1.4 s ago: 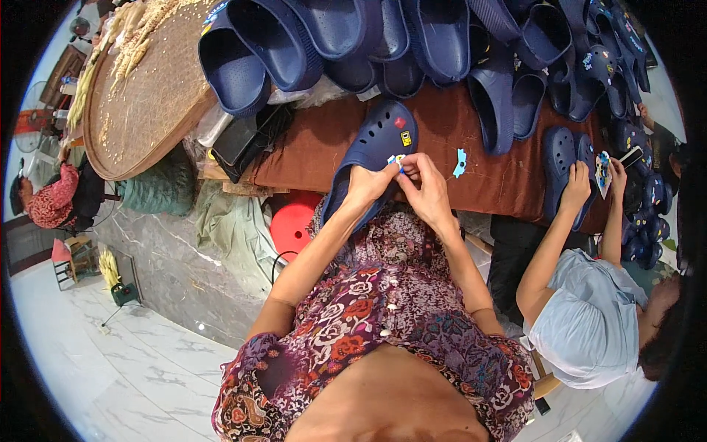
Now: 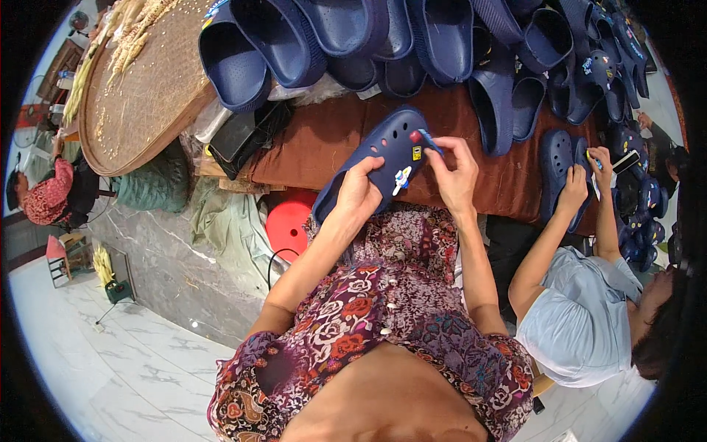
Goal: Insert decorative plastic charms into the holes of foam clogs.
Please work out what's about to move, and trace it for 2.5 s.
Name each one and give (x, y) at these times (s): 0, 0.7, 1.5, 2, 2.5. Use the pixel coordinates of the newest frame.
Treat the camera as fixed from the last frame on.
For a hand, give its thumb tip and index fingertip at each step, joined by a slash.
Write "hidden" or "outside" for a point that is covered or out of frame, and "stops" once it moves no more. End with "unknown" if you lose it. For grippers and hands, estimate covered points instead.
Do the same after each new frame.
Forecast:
light blue banner charm: (430, 141) (386, 143) stops
left hand: (381, 158)/(385, 144) (386, 145)/(389, 143) (389, 144)/(389, 144) (388, 146)/(390, 147) (391, 150)/(389, 149)
right hand: (429, 151)/(434, 143) (401, 155)/(396, 145) (408, 152)/(409, 138) (412, 148)/(419, 135) (464, 135)/(465, 135)

